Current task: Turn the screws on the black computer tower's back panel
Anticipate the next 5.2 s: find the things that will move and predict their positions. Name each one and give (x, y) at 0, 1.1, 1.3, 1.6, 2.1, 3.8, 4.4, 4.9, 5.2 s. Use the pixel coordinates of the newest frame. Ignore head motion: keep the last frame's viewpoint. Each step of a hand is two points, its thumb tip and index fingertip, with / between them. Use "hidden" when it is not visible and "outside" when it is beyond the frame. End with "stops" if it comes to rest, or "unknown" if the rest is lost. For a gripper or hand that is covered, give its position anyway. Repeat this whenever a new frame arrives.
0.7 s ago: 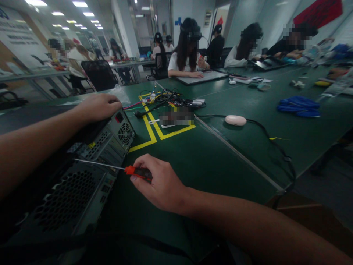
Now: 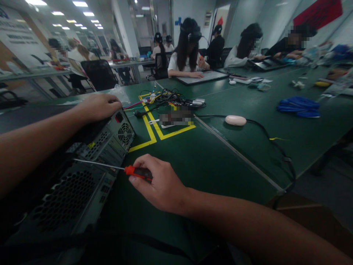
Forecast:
orange and black screwdriver: (129, 170) (129, 170) (131, 167) (134, 165) (137, 163) (132, 165) stops
left hand: (121, 103)/(119, 107) (121, 103)/(119, 106) (123, 104)/(121, 105) (123, 104)/(124, 103) (125, 103)/(127, 104) (140, 114)/(129, 109) (135, 110)/(128, 108) (138, 115)/(129, 110) (136, 124)/(133, 118)
right hand: (130, 179)/(133, 171) (131, 178)/(132, 171) (132, 175)/(132, 167) (136, 168)/(136, 164) (139, 169)/(141, 163) (138, 170)/(139, 164) (136, 170)/(138, 164) stops

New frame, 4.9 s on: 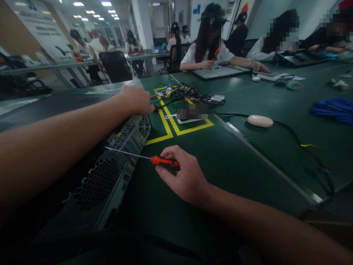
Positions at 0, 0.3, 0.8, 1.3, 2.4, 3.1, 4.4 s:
left hand: (157, 110)/(148, 104) (155, 118)/(151, 112) (155, 104)/(151, 102) (147, 96)/(142, 104) stops

